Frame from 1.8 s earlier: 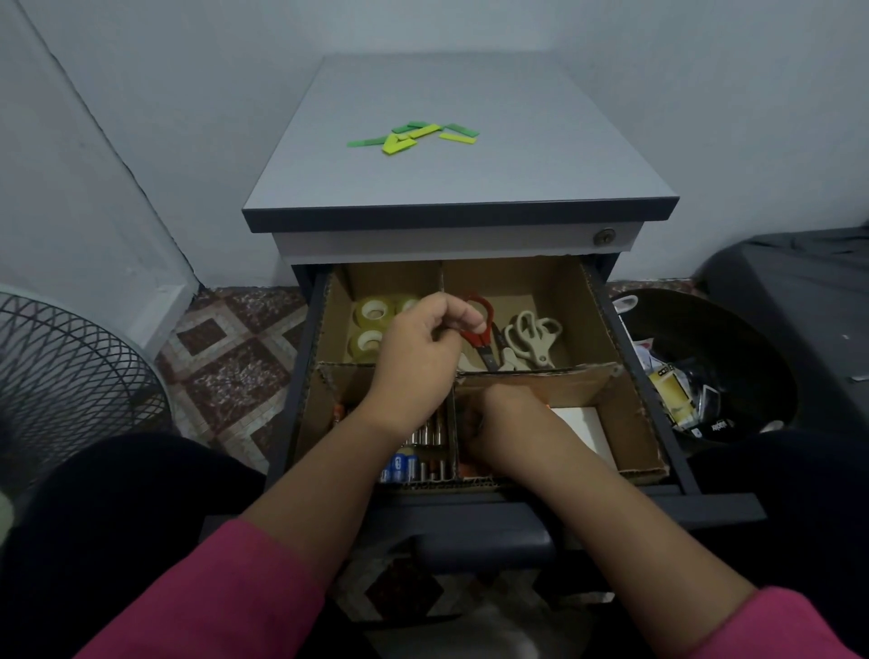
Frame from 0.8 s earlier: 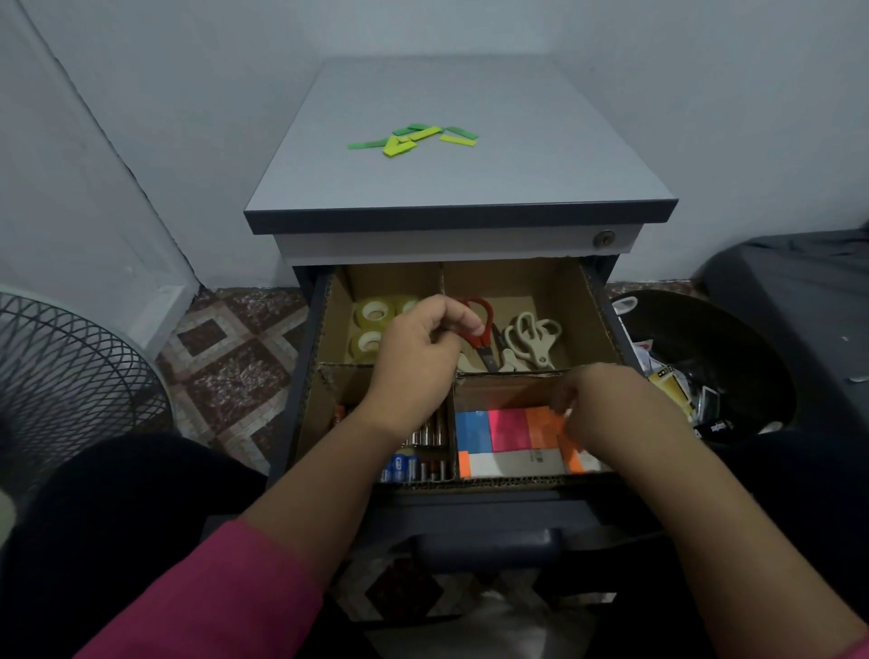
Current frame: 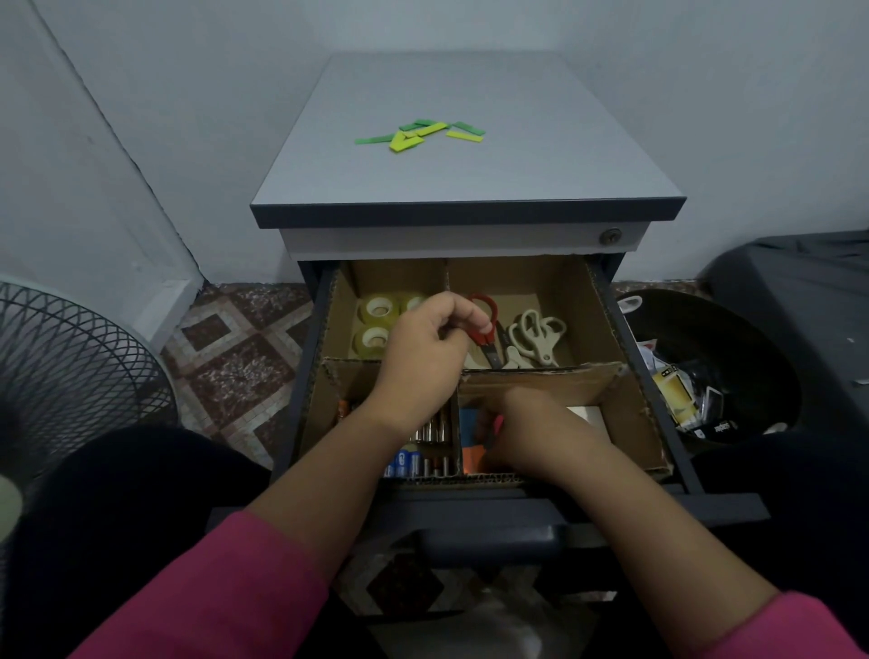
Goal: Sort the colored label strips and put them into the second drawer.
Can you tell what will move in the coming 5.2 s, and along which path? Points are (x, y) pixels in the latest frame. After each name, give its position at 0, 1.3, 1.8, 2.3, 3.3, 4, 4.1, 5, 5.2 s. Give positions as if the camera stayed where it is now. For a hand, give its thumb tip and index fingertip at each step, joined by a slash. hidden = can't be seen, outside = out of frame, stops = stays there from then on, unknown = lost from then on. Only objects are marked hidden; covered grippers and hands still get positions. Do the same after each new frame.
left hand: (459, 332)/(487, 325) (458, 332)/(486, 324) (458, 334)/(487, 326) (462, 332)/(489, 325) (459, 333)/(488, 326) (491, 404)/(530, 407) (500, 409)/(536, 409) (504, 409)/(538, 400) (506, 409)/(540, 399)
right hand: (486, 452)/(473, 438) (477, 457)/(468, 440) (476, 455)/(472, 443) (475, 456)/(459, 448) (575, 424)/(578, 428) (553, 412)/(551, 429) (549, 412)/(550, 429) (548, 432)/(522, 414) (538, 434)/(521, 417)

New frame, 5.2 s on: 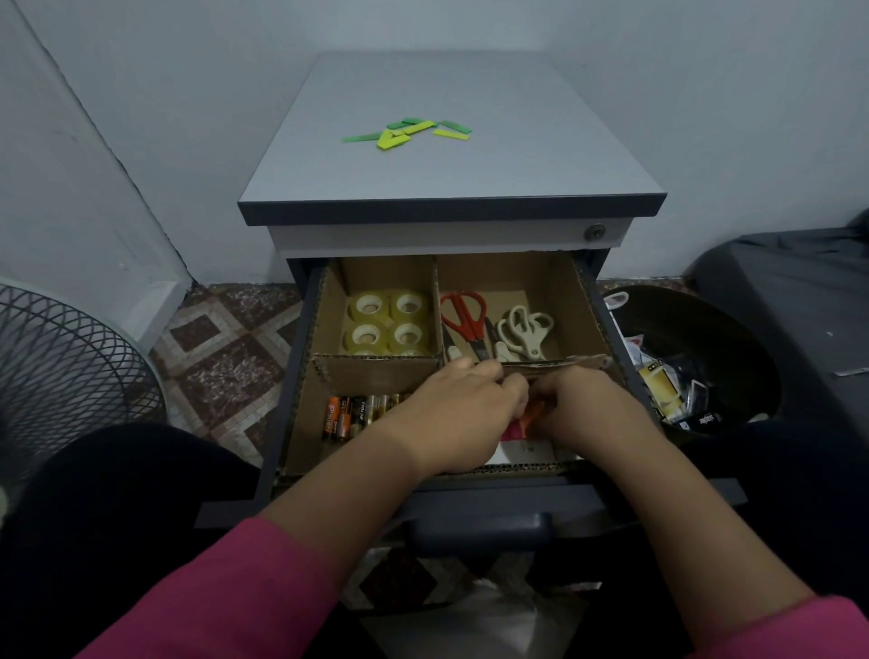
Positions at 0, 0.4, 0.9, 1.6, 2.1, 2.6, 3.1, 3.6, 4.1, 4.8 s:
left hand: (494, 401)/(527, 391) (491, 402)/(527, 394) (490, 401)/(526, 395) (489, 404)/(525, 397) (488, 405)/(525, 400) (485, 389)/(517, 391) (459, 327)/(492, 323) (389, 164)/(411, 153) (393, 133)/(377, 146) (400, 102)/(402, 119)
right hand: (526, 426)/(510, 410) (528, 421)/(510, 409) (528, 426)/(511, 409) (549, 413)/(529, 397) (551, 409)/(534, 395) (545, 396)/(529, 401) (502, 320)/(503, 328) (483, 169)/(472, 173) (456, 124)/(453, 120) (470, 128)/(466, 145)

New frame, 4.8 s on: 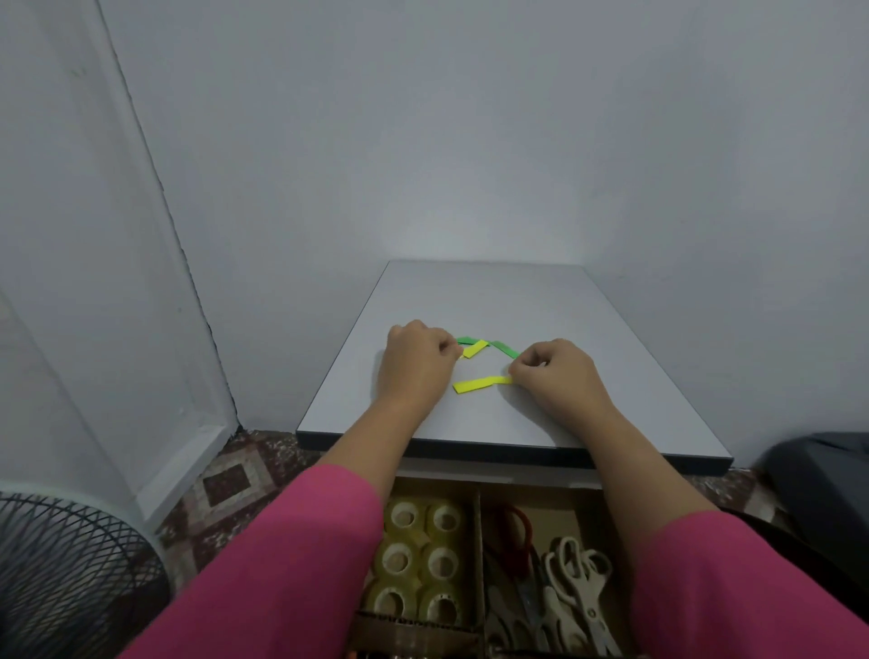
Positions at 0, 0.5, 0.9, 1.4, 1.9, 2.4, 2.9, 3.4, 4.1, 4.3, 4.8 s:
yellow label strip: (475, 349) (485, 346) (475, 361) (478, 364) (486, 381) (471, 374) (478, 377) (488, 384) (480, 382) (489, 386) (473, 374)
yellow label strip: (472, 386) (472, 386) (472, 386) (472, 386) (472, 386) (472, 386) (472, 386) (493, 395) (494, 399) (496, 399) (486, 390)
green label strip: (466, 341) (487, 333) (478, 344) (492, 365) stops
left hand: (455, 337)/(456, 347) (471, 350)/(455, 343) (462, 358)/(473, 354) (456, 351)/(470, 348) (475, 377)/(478, 379) (483, 387)/(478, 375) (466, 372)/(476, 367) (480, 382)/(484, 378) (489, 386)/(486, 377) (489, 385)/(488, 380) (477, 376)/(484, 374)
right hand: (519, 364)/(515, 377) (523, 362)/(519, 372) (506, 359)/(495, 337) (516, 356)/(488, 353) (516, 368)/(508, 373) (519, 371)/(513, 365) (506, 375)/(503, 378) (513, 375)/(510, 366) (514, 373)/(504, 377) (514, 364)/(505, 367) (507, 384)/(507, 387)

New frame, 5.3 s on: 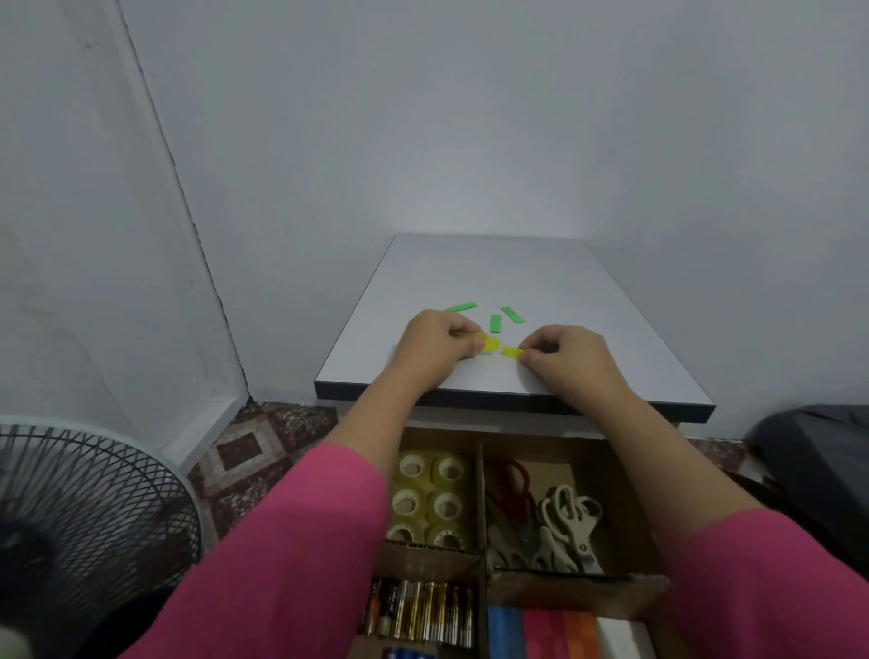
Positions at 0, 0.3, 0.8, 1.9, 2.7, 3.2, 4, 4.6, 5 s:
yellow label strip: (512, 352) (561, 448) (617, 638) hidden hidden hidden outside stops
yellow label strip: (489, 341) (502, 419) (502, 510) hidden hidden hidden hidden hidden hidden
yellow label strip: (490, 347) (520, 424) (514, 511) hidden hidden hidden hidden hidden hidden
left hand: (481, 344)/(487, 338) (511, 425)/(516, 417) (506, 520)/(513, 511) (633, 648)/(649, 651) (502, 554)/(523, 549) (501, 549)/(521, 547) (504, 555)/(524, 554) (488, 537)/(507, 533) (487, 540)/(506, 535)
right hand: (526, 348)/(515, 351) (570, 443)/(570, 453) (639, 634)/(629, 634) (700, 567)/(685, 568) (636, 623)/(628, 622) (626, 646)/(618, 651) outside (633, 626)/(628, 630) (638, 633)/(631, 634)

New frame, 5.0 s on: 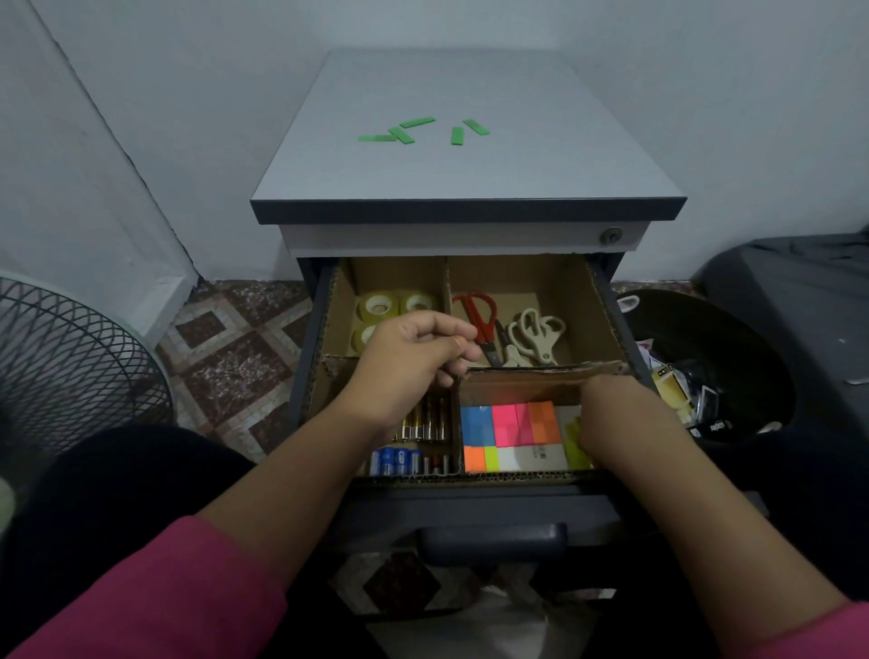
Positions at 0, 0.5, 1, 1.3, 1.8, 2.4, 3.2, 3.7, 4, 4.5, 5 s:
yellow label strip: hidden hidden hidden hidden hidden hidden hidden (542, 439) (522, 454) (517, 457) (517, 459)
right hand: (593, 408)/(586, 412) (603, 404)/(591, 409) (522, 449)/(516, 439) (514, 453)/(507, 445) (517, 456)/(495, 444) (507, 450)/(494, 446) (583, 415)/(584, 431) (547, 414)/(542, 424) (530, 436)/(520, 443) (518, 431)/(513, 439) (519, 468)/(513, 445)

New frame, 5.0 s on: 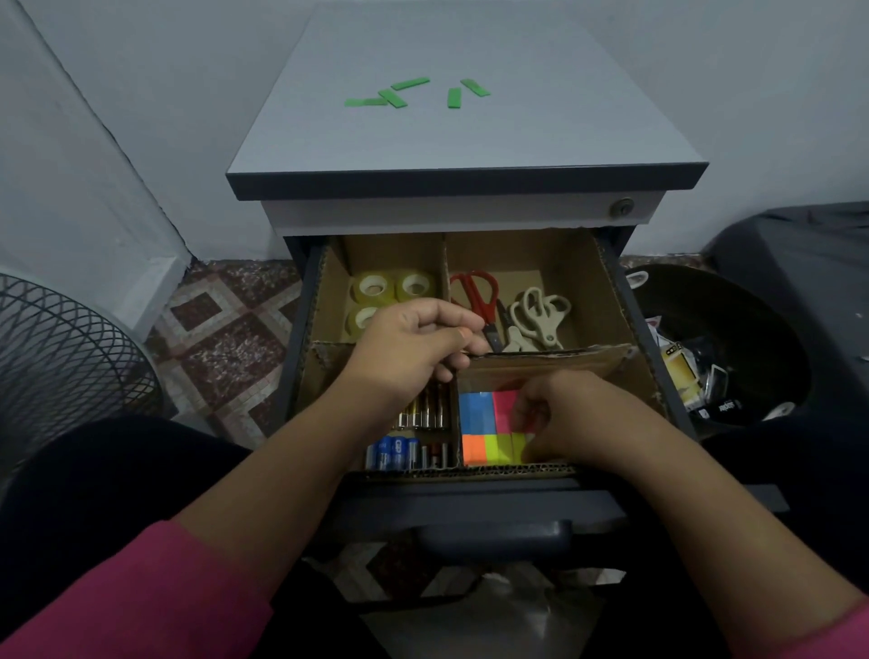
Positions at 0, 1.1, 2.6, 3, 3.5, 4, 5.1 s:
right hand: (521, 457)/(514, 433) (579, 404)/(585, 420) (482, 425)/(475, 428) (484, 428)/(475, 425) (485, 424)/(477, 426) (499, 418)/(487, 416) (580, 409)/(565, 400)

